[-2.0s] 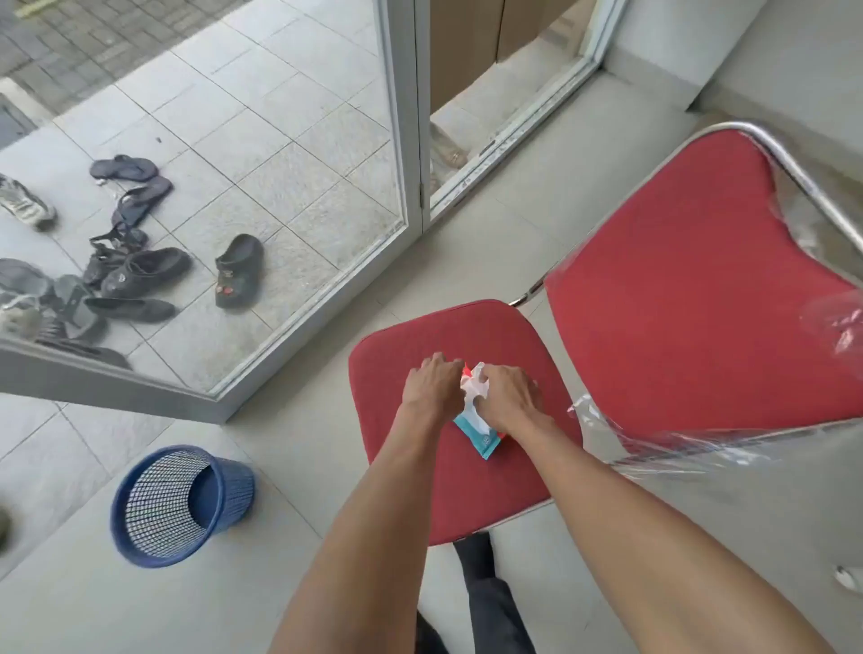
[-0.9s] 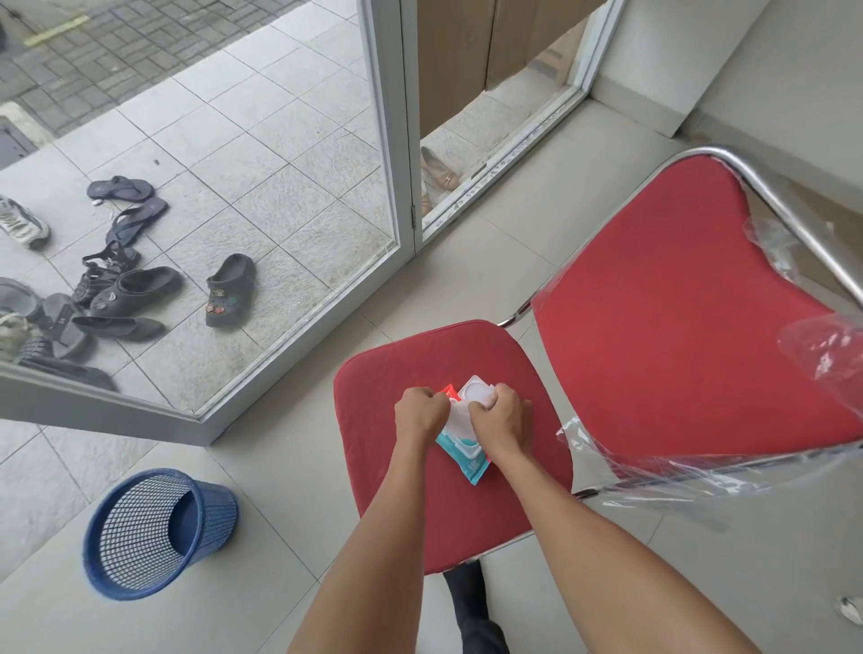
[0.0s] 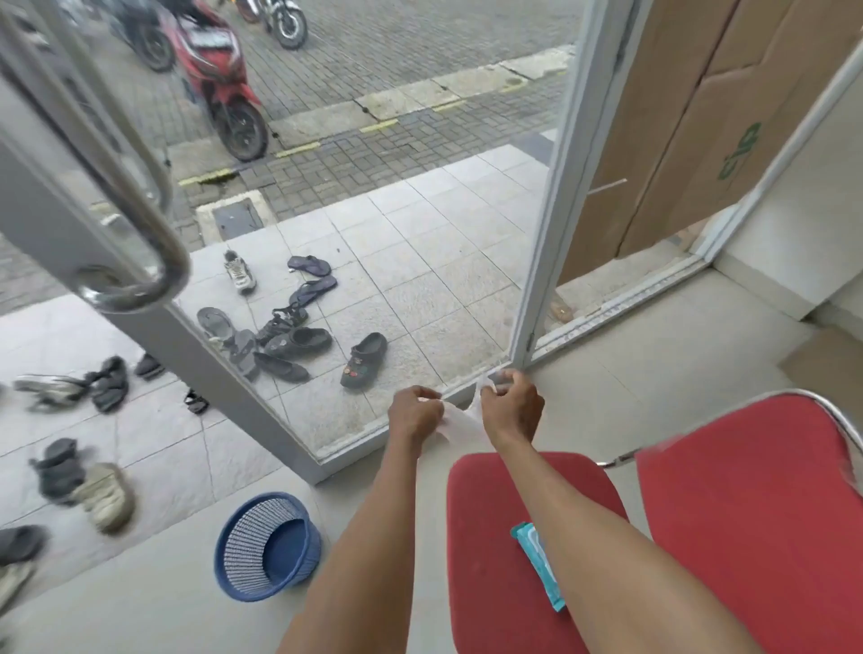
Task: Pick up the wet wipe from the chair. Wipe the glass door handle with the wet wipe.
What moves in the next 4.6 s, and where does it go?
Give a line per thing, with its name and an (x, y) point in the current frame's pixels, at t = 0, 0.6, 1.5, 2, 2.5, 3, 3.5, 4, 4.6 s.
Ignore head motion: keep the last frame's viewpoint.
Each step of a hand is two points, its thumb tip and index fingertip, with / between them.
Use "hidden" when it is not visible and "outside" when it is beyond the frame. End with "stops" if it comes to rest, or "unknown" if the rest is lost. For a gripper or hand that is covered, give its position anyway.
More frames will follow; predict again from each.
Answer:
white wet wipe: (464, 419) (105, 168) hidden outside outside outside outside outside outside
left hand: (431, 416)/(444, 401) (32, 157)/(70, 148) unknown
right hand: (488, 386)/(495, 377) (163, 112)/(151, 104) unknown

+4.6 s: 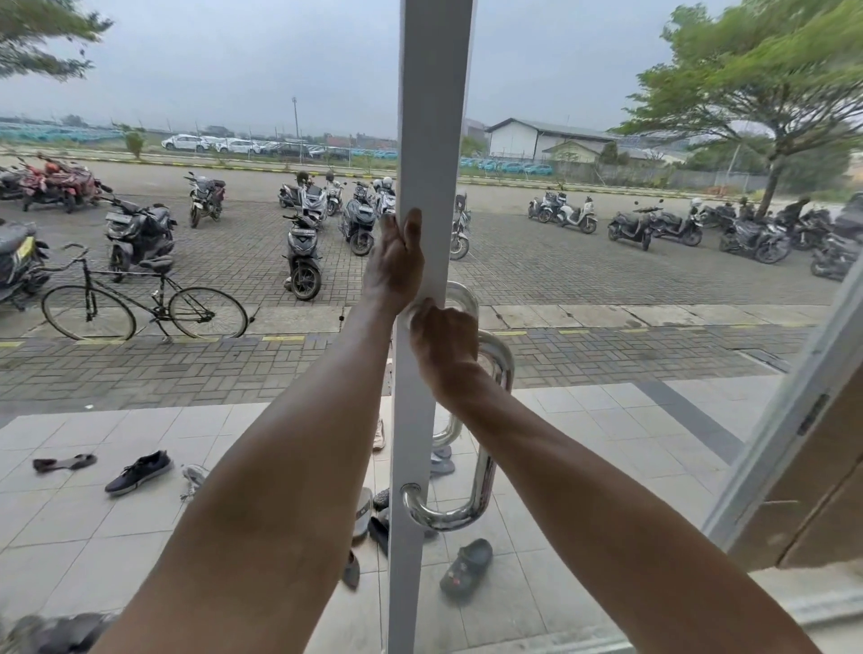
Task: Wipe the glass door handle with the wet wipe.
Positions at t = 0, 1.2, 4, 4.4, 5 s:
white wet wipe: (438, 313) (490, 451) hidden (426, 508) (461, 511)
left hand: (415, 214)/(388, 213) (411, 217)/(403, 226) (407, 221)/(399, 230) stops
right hand: (431, 322)/(428, 310) (473, 443)/(489, 445) unknown

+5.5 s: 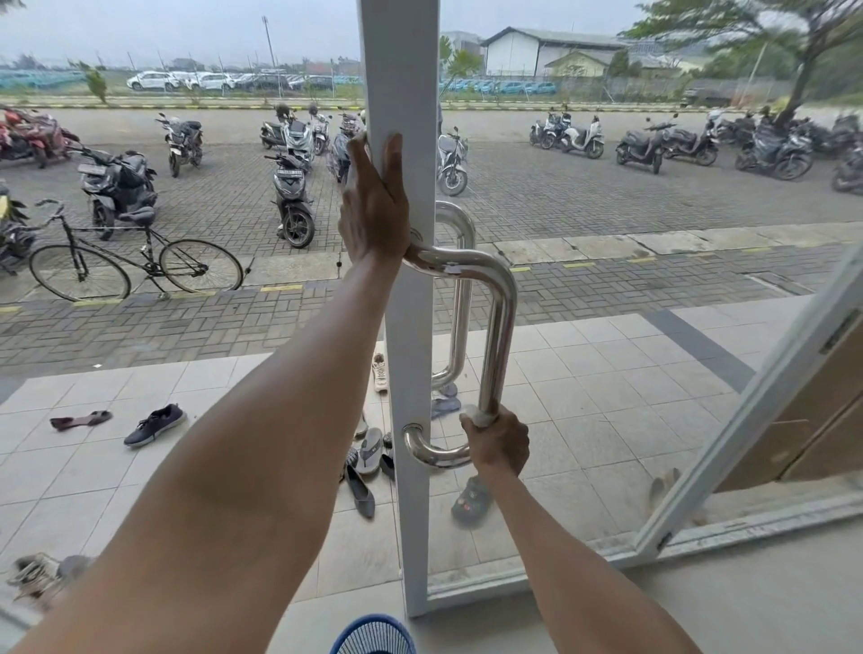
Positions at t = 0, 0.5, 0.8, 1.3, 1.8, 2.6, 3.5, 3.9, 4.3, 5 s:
white wet wipe: (484, 418) (499, 307) (493, 354) (475, 268) (436, 229) (499, 292) (489, 386) (456, 452) (467, 434) (487, 400)
left hand: (390, 139)/(368, 138) (437, 173)/(406, 175) (434, 202)/(420, 247) (436, 202)/(416, 243) (407, 195)/(408, 224) (436, 255)/(439, 253) (419, 299)/(425, 256) (419, 297)/(422, 253) unknown
right hand: (457, 413)/(476, 418) (478, 301)/(494, 311) (473, 349)/(487, 363) (481, 277)/(483, 274) (423, 269)/(426, 250) (471, 304)/(488, 309) (463, 382)/(474, 397) (446, 435)/(439, 454) unknown

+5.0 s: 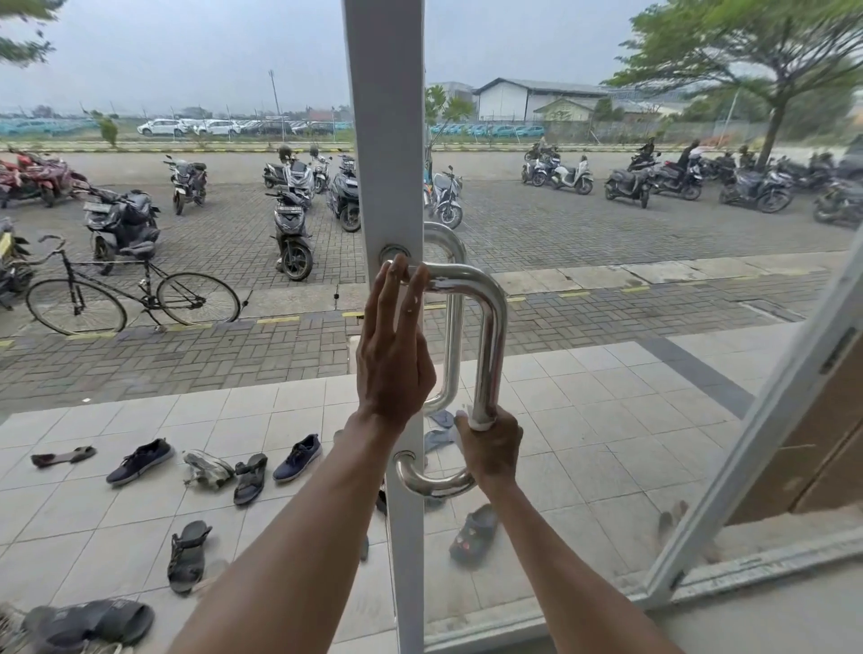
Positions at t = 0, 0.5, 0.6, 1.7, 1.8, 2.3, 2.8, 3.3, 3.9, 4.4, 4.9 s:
white wet wipe: (481, 422) (461, 285) (446, 279) (407, 297) (397, 293) (393, 285) (397, 266) (481, 288) (471, 465) (441, 467) (413, 469)
left hand: (406, 315)/(415, 266) (387, 318)/(399, 264) (384, 321)/(396, 265) (359, 306)/(333, 235) (347, 313)/(324, 237) (369, 328)/(360, 269) (347, 333)/(341, 274) (394, 300)/(393, 248) (393, 302)/(395, 255) unknown
right hand: (455, 415)/(463, 423) (459, 285)/(464, 288) (455, 284)/(451, 271) (405, 274)/(429, 238) (395, 277)/(434, 264) (402, 268)/(405, 260) (412, 271)/(418, 261) (474, 300)/(496, 289) (463, 461)/(478, 464) unknown

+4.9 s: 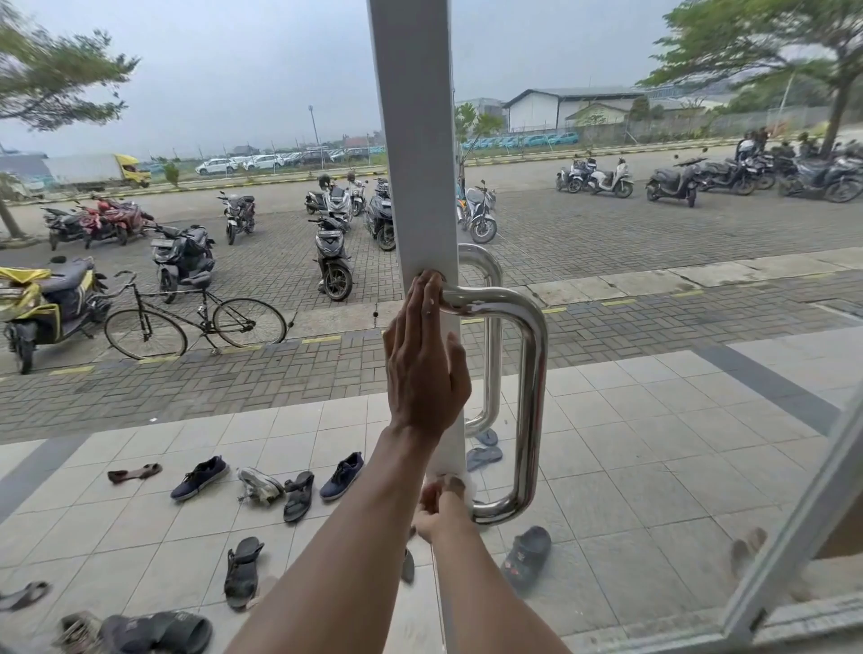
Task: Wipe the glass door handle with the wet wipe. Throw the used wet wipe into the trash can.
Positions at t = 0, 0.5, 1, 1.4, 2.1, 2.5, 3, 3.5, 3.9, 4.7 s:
white wet wipe: (456, 494) (515, 439) (424, 307) (410, 311) (410, 305) (416, 284) (539, 409) (425, 504) (384, 580) outside
left hand: (448, 333)/(432, 282) (419, 331)/(432, 277) (385, 348)/(365, 284) (367, 379)/(362, 322) (374, 393)/(376, 339) (350, 398)/(348, 340) (352, 409)/(351, 353) (331, 451)/(325, 399) (321, 546)/(321, 515) outside
right hand: (449, 479)/(447, 485) (511, 437)/(524, 417) (440, 309)/(446, 310) (412, 287)/(430, 299) (433, 301)/(452, 317) (438, 292)/(465, 305) (508, 426)/(520, 432) (407, 497)/(391, 504) (363, 594)/(377, 597) outside

